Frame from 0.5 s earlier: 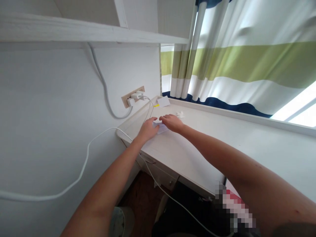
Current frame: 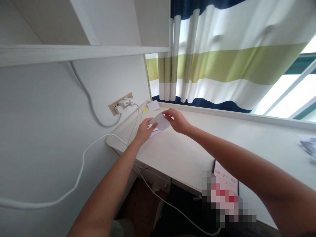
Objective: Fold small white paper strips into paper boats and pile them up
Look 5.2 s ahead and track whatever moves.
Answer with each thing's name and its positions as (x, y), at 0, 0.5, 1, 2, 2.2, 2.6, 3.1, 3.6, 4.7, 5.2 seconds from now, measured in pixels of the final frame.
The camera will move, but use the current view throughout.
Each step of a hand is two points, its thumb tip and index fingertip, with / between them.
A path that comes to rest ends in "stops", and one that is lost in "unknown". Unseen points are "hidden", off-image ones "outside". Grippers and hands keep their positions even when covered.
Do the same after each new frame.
small white paper sheet: (160, 122) (232, 126) (230, 137) (239, 139) (241, 144) (239, 144) (237, 144) (237, 141) (235, 138) (240, 140)
left hand: (159, 123)/(155, 120) (228, 126)/(220, 127) (230, 133)/(221, 131) (238, 138)/(231, 140) (241, 141)/(233, 144) (239, 140)/(232, 143) (238, 139)/(231, 142) (236, 136)/(232, 139) (242, 136)/(229, 141) (244, 142)/(234, 139)
right hand: (165, 116)/(160, 115) (237, 129)/(237, 132) (239, 137)/(236, 136) (243, 137)/(240, 138) (245, 137)/(241, 141) (245, 138)/(241, 143) (245, 136)/(237, 143) (244, 138)/(238, 147) (237, 140)/(240, 154) (246, 140)/(238, 138)

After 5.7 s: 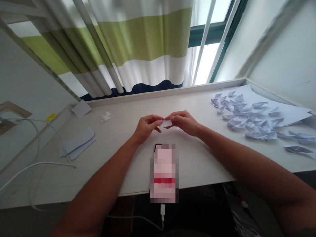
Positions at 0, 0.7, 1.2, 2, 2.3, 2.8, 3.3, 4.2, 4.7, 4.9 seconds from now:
small white paper sheet: (166, 123) (164, 119) (166, 121) (161, 114) (161, 113) (162, 118) (164, 119) (164, 119) (163, 122) (165, 121)
right hand: (168, 119)/(165, 120) (165, 117)/(168, 121) (165, 116)/(169, 122) (163, 122)/(163, 116) (163, 121)/(162, 119) (162, 127)/(163, 123) (164, 117)/(167, 118) (166, 117)/(163, 112) (164, 122)/(164, 119) (163, 123)/(164, 118)

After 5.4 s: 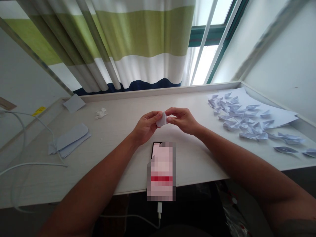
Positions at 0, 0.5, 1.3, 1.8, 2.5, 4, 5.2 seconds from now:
small white paper sheet: (162, 120) (164, 118) (170, 122) (168, 120) (169, 120) (166, 115) (163, 113)
left hand: (164, 113)/(164, 117) (168, 114)/(165, 115) (173, 120)/(169, 117) (171, 117)/(164, 116) (172, 119)/(167, 119) (167, 114)/(162, 116) (166, 115)/(161, 113)
right hand: (165, 121)/(162, 118) (163, 118)/(161, 115) (166, 115)/(166, 117) (165, 116)/(165, 117) (166, 115)/(167, 118) (165, 118)/(169, 122) (163, 117)/(162, 117)

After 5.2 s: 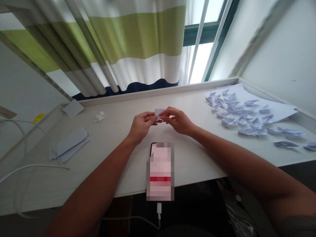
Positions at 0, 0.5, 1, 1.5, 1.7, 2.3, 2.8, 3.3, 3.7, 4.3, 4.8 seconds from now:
small white paper sheet: (159, 114) (163, 115) (163, 116) (163, 115) (163, 116) (163, 115) (164, 113) (162, 113) (160, 116) (157, 119) (157, 120)
left hand: (162, 116)/(158, 114) (168, 120)/(165, 117) (167, 119)/(165, 118) (168, 118)/(165, 119) (169, 123)/(166, 118) (168, 120)/(165, 118) (167, 119)/(165, 118) (165, 116)/(165, 119) (156, 116)/(157, 110) (157, 117)/(157, 112) (156, 116)/(155, 115)
right hand: (160, 118)/(159, 118) (160, 113)/(164, 116) (158, 115)/(163, 116) (159, 114)/(166, 114) (161, 112)/(165, 113) (159, 114)/(163, 116) (160, 114)/(162, 112) (163, 110)/(162, 120) (158, 121)/(156, 116) (158, 114)/(162, 121) (159, 122)/(156, 119)

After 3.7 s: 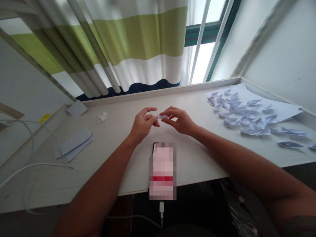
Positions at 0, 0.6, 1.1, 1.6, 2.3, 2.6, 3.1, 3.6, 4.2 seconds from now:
left hand: (158, 116)/(159, 111) (159, 117)/(158, 112) (158, 116)/(156, 115) (165, 122)/(161, 111) (163, 117)/(161, 115) (162, 115)/(161, 118) (160, 113)/(157, 115) (160, 116)/(156, 113) (160, 115)/(157, 113)
right hand: (160, 121)/(158, 116) (160, 114)/(163, 121) (160, 122)/(157, 119) (162, 121)/(160, 116) (161, 119)/(162, 121) (161, 121)/(161, 121) (164, 116)/(165, 115) (165, 114)/(164, 114) (163, 117)/(164, 111)

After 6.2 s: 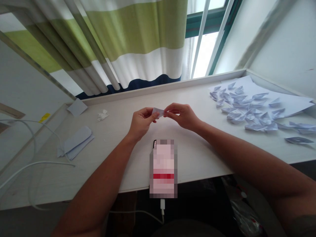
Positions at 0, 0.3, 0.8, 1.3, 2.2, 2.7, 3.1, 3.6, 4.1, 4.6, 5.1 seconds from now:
small white paper sheet: (158, 113) (157, 114) (159, 115) (158, 113) (160, 109) (160, 110) (162, 113) (163, 115) (165, 116) (162, 112) (164, 117)
left hand: (163, 112)/(159, 113) (162, 112)/(158, 112) (163, 113)/(157, 112) (162, 113)/(151, 110) (162, 113)/(159, 107) (158, 111)/(157, 110) (162, 111)/(158, 110) (164, 114)/(161, 112) (166, 117)/(163, 115) (164, 112)/(160, 115) (165, 115)/(162, 113)
right hand: (162, 114)/(163, 114) (162, 114)/(164, 115) (163, 113)/(167, 108) (162, 115)/(163, 115) (164, 112)/(163, 107) (164, 111)/(161, 111) (162, 114)/(160, 110) (163, 114)/(164, 112) (161, 115)/(168, 109) (160, 113)/(162, 114) (162, 114)/(161, 115)

